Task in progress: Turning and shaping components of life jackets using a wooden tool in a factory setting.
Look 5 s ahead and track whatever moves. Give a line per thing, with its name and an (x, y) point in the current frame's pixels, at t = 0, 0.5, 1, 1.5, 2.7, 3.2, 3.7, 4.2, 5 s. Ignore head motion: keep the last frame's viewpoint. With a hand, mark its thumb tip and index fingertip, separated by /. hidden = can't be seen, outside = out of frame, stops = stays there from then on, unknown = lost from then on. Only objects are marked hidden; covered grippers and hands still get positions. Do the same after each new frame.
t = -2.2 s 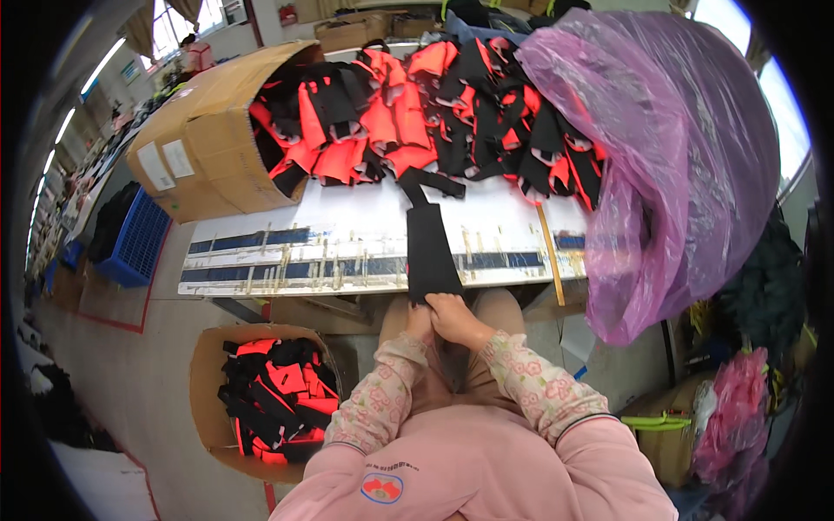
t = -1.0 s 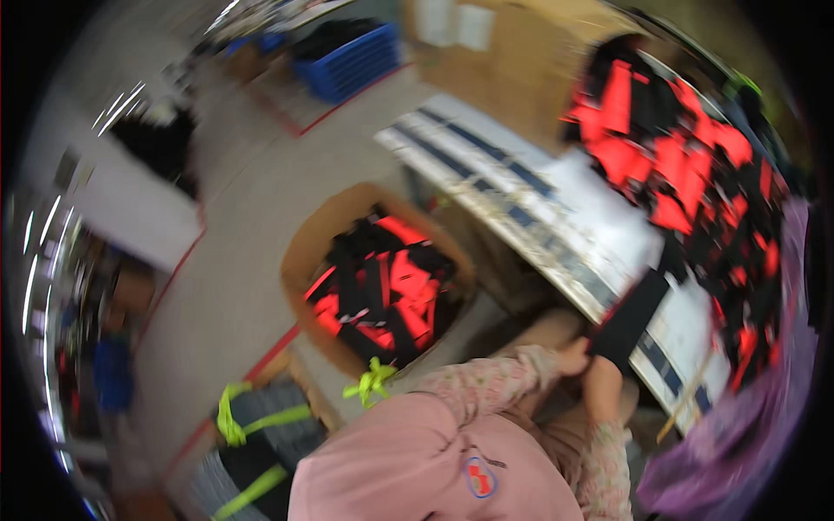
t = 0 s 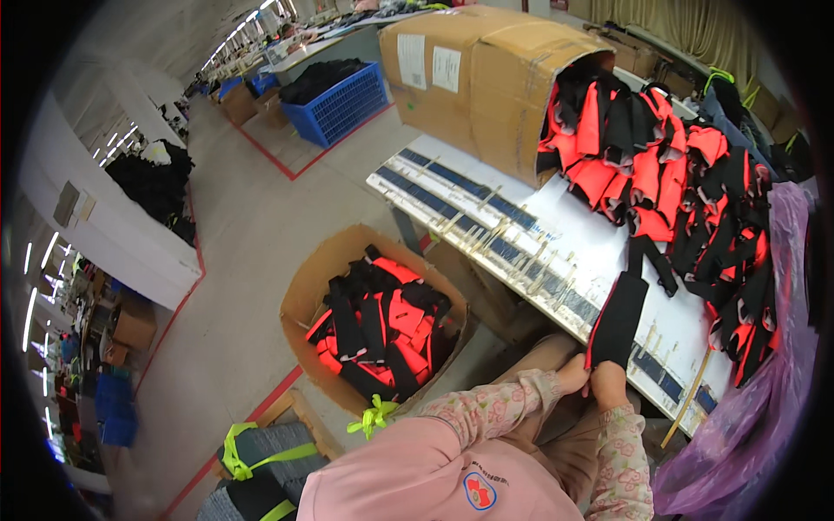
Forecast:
red and black life jacket piece: (618, 320) (607, 313) (612, 312) (613, 306) (605, 305) (597, 323) (617, 327) (628, 374) (560, 322)
left hand: (598, 368)/(603, 374) (586, 364)/(592, 359) (595, 358)/(596, 357) (596, 355)/(597, 351) (582, 363)/(584, 355) (586, 365)/(584, 368) (597, 365)/(594, 373) (620, 317)/(646, 320) (570, 310)/(575, 295)
right hand: (594, 373)/(593, 381) (595, 370)/(594, 361) (603, 355)/(605, 354) (600, 358)/(598, 348) (571, 343)/(602, 313) (588, 287)/(611, 267) (605, 385)/(612, 372) (618, 425)/(632, 404) (645, 392)/(650, 387)

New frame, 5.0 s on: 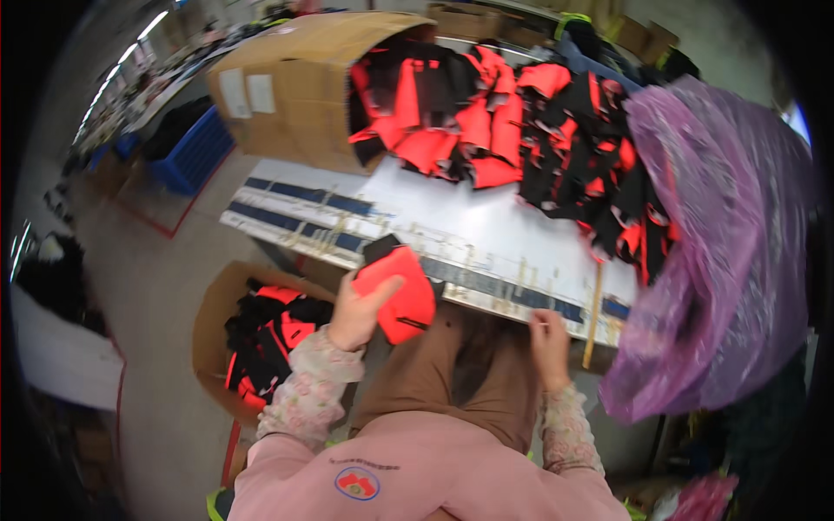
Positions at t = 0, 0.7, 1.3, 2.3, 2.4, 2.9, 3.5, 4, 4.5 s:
red and black life jacket piece: (396, 293) (415, 239) (456, 272) (425, 293) (415, 294) (272, 279) hidden hidden hidden
red and black life jacket piece: hidden hidden hidden hidden hidden hidden (574, 180) (486, 228) (464, 278)
wooden stick: (593, 314) (544, 348) (505, 360) (500, 346) (499, 341) (507, 301) (569, 293) stops
left hand: (400, 279)/(403, 263) (373, 190)/(389, 182) (437, 220)/(445, 207) (431, 260)/(433, 232) (416, 257)/(417, 228) (243, 253)/(249, 229) (348, 264)/(352, 261) (501, 231)/(479, 190) (458, 237)/(452, 233)
right hand: (537, 323)/(541, 317) (542, 396)/(543, 390) (533, 389)/(530, 383) (506, 352)/(503, 347) (503, 348)/(500, 342) (556, 328)/(558, 326) (546, 220)/(548, 213) (488, 140)/(495, 138) (481, 326)/(480, 279)

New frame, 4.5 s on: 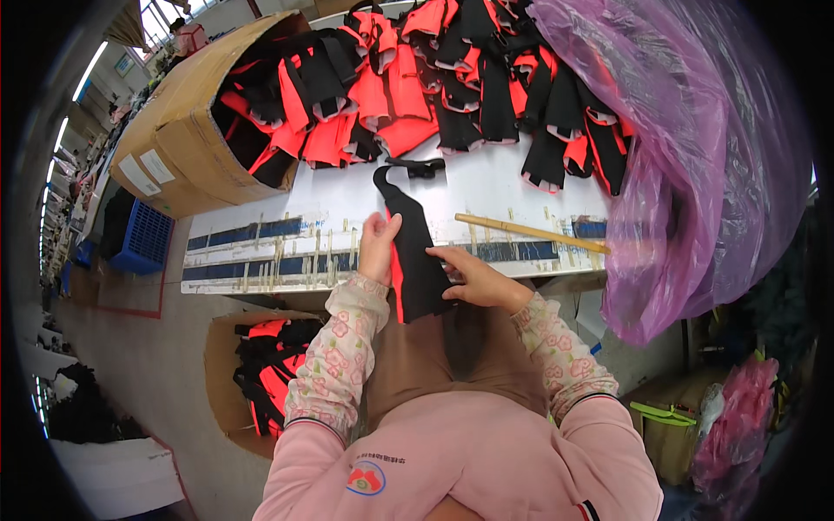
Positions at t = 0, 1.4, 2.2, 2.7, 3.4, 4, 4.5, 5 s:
red and black life jacket piece: (414, 258) (428, 257) (437, 251) (476, 226) (465, 231) (473, 229) (467, 232) (406, 247)
left hand: (393, 219)/(390, 214) (437, 309)/(424, 286) (358, 344)/(360, 337) (278, 399)/(268, 412) (347, 367)/(338, 360) (330, 399)/(316, 404) (294, 345)/(291, 342) (416, 296)/(415, 284)
right hand: (448, 302)/(429, 255) (448, 276)/(455, 257) (463, 262)/(465, 248) (499, 239)/(497, 232) (475, 232)/(459, 236) (470, 236)/(459, 238) (487, 247)/(489, 244) (441, 277)/(441, 251)

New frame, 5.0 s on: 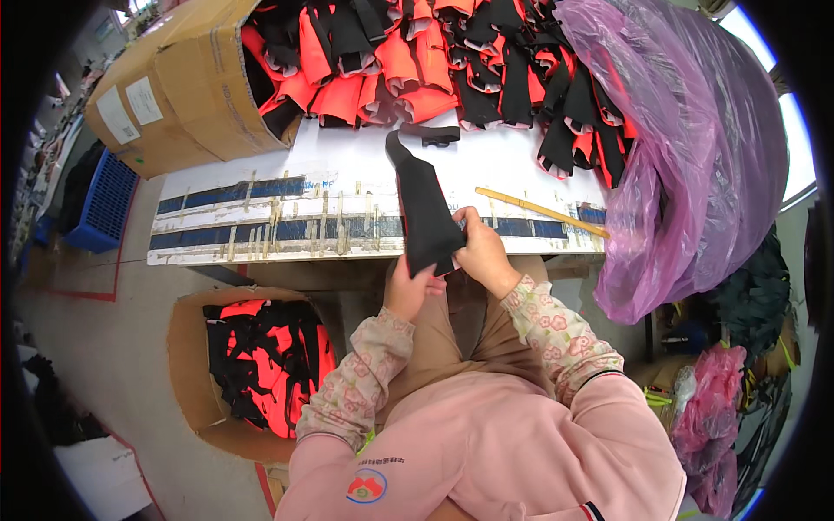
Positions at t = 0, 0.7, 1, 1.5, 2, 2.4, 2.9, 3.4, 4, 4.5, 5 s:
red and black life jacket piece: (426, 215) (426, 220) (425, 219) (424, 220) (426, 217) (424, 207) (430, 221) stops
wooden stick: (542, 211) (542, 211) (542, 211) (542, 211) (542, 211) (542, 211) (546, 211) (532, 205) (515, 314) (476, 288) (485, 291)
left hand: (435, 267)/(431, 255) (439, 270)/(442, 266) (423, 266)/(423, 262) (422, 261)/(441, 259) (427, 258)/(441, 258) (427, 259)/(435, 255) (431, 259)/(442, 256) (441, 258)/(458, 258) (446, 261)/(459, 260) (460, 272)/(463, 275) (460, 269)/(467, 275)
right hand: (461, 249)/(464, 221) (460, 258)/(457, 244) (461, 254)/(458, 240) (457, 253)/(455, 238) (459, 257)/(458, 237) (407, 243)/(418, 192) (505, 215)/(500, 190) (591, 249)/(588, 247) (562, 352)/(561, 363) (486, 301)/(490, 321) (503, 309)/(503, 321)

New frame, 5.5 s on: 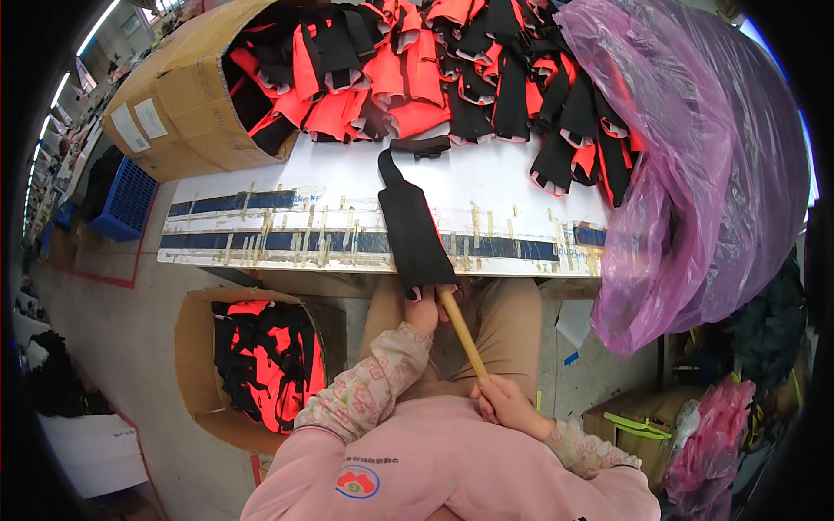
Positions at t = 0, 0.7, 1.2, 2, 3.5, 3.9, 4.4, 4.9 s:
red and black life jacket piece: (416, 236) (426, 238) (362, 207) (407, 217) (413, 221) (437, 217) (429, 225) (446, 231)
wooden stick: (461, 331) (455, 306) (502, 295) (563, 234) stops
gray foam insert: hidden hidden hidden hidden hidden (499, 353) (458, 311) (482, 286)
left hand: (436, 279)/(448, 284) (436, 278)/(447, 286) (379, 248)/(388, 250) (417, 267)/(426, 273) (417, 268)/(426, 273) (437, 261)/(440, 255) (439, 272)/(450, 266) (437, 274)/(448, 269)
right hand: (483, 379)/(478, 396) (455, 319)/(448, 334) (537, 347)/(535, 347) (705, 230)/(708, 228) (668, 269)/(678, 260) (506, 312)/(502, 296) (488, 299)/(496, 273) (449, 304)/(444, 282)

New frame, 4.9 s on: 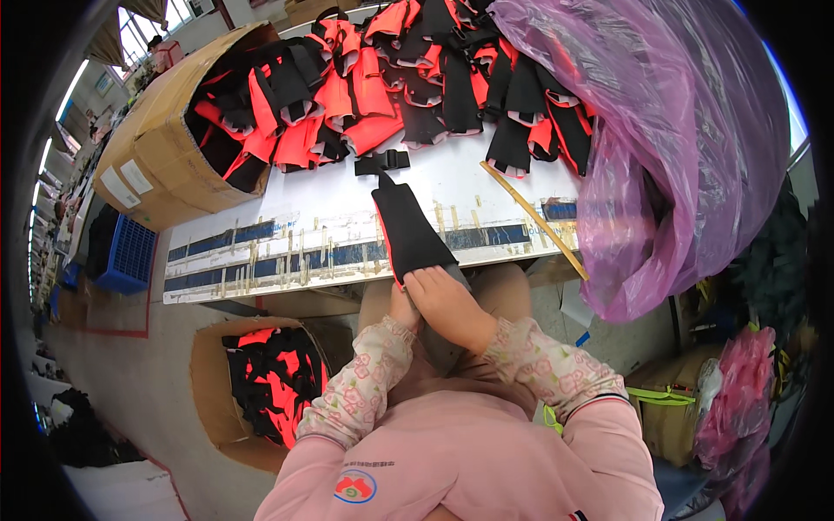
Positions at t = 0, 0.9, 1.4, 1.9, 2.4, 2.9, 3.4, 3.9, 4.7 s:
red and black life jacket piece: (412, 232) (394, 238) (413, 242) (403, 232) (398, 237) (391, 232) (403, 225) (402, 230) (391, 235)
left hand: (413, 274)/(424, 268) (422, 292)/(412, 278) (426, 291)/(427, 277) (423, 281)/(436, 285) (430, 279)/(435, 277) (411, 284)/(416, 278) (421, 261)/(429, 264) (435, 280)/(442, 280) (423, 280)/(427, 283)
right hand: (421, 299)/(413, 280) (410, 292)/(406, 287) (421, 304)/(433, 308) (409, 281)/(410, 281) (429, 281)/(409, 262) (420, 277)/(408, 273) (434, 280)/(419, 274) (413, 267)/(396, 231) (409, 270)/(396, 229)

